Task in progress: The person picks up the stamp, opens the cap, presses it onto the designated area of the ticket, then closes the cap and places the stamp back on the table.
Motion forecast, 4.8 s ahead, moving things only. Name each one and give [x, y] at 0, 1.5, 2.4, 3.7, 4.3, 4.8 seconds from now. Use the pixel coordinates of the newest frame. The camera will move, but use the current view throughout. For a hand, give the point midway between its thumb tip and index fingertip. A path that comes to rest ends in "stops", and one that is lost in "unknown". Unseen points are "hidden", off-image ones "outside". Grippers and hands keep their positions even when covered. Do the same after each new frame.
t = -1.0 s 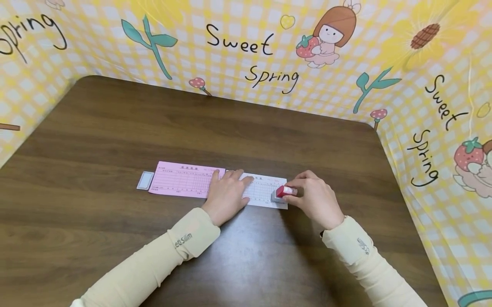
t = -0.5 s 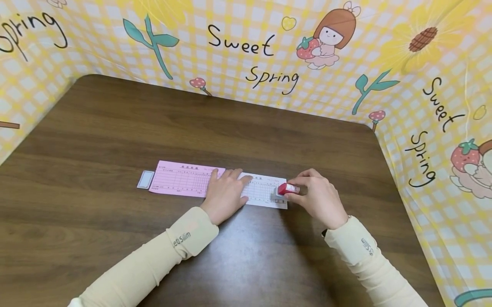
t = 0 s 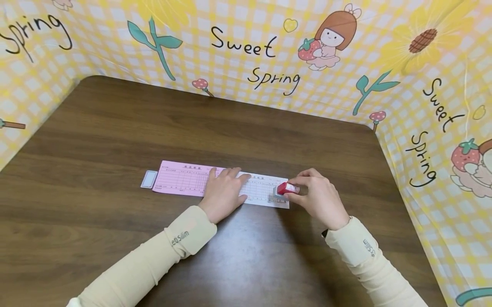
red and white stamp: [285, 188] [269, 185] [260, 185] [241, 182] [234, 183] [221, 185]
left hand: [240, 187] [222, 179] [211, 180] [196, 182] [192, 181] [190, 180]
right hand: [278, 190] [262, 187] [251, 187] [232, 184] [224, 184] [211, 187]

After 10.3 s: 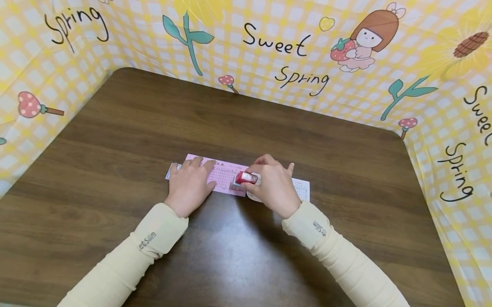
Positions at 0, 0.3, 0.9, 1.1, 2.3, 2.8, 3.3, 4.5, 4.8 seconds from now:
red and white stamp: [245, 178] [248, 178] [250, 177] [250, 178] [250, 178] [249, 178] [250, 178] [256, 177] [256, 178]
left hand: [206, 172] [202, 171] [193, 169] [187, 167] [170, 167] stops
right hand: [235, 180] [237, 180] [241, 179] [240, 180] [241, 179] [240, 179] [241, 179] [246, 179] [247, 179]

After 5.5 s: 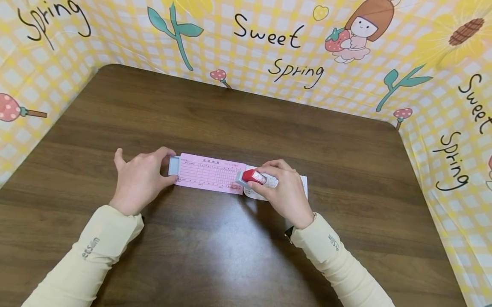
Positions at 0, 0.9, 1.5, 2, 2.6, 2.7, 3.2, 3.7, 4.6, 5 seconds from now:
red and white stamp: [253, 177] [249, 178] [244, 176] [243, 174] [241, 169] [242, 170] [241, 168] [244, 168] stops
pale blue-grey stamp cap: [174, 166] [187, 164] [202, 165] [208, 166] [216, 169] [218, 169] [221, 168] [226, 169] [229, 169] [231, 167]
left hand: [167, 166] [179, 164] [193, 165] [199, 167] [209, 169] [210, 169] [213, 170] [217, 170] [218, 168] [220, 166]
right hand: [244, 178] [240, 179] [234, 178] [235, 174] [232, 168] [232, 167] [232, 167] [235, 168] stops

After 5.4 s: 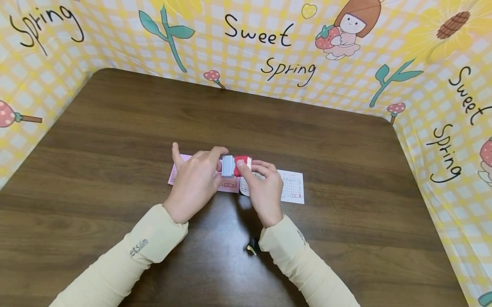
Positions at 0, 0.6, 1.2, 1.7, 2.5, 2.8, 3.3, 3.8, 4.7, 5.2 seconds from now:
red and white stamp: [242, 166] [243, 166] [244, 167] [244, 167] [245, 166] [245, 166] [246, 168] [250, 169] [261, 170] [270, 171]
pale blue-grey stamp cap: [226, 165] [227, 166] [228, 165] [229, 161] [229, 161] [229, 162] [230, 166] [235, 168] [247, 169] [257, 171]
left hand: [214, 162] [211, 165] [212, 166] [215, 167] [215, 172] [214, 171] [209, 167] [206, 165] [188, 162] [180, 159]
right hand: [232, 167] [233, 167] [232, 169] [233, 170] [232, 169] [233, 168] [235, 171] [240, 172] [252, 171] [262, 172]

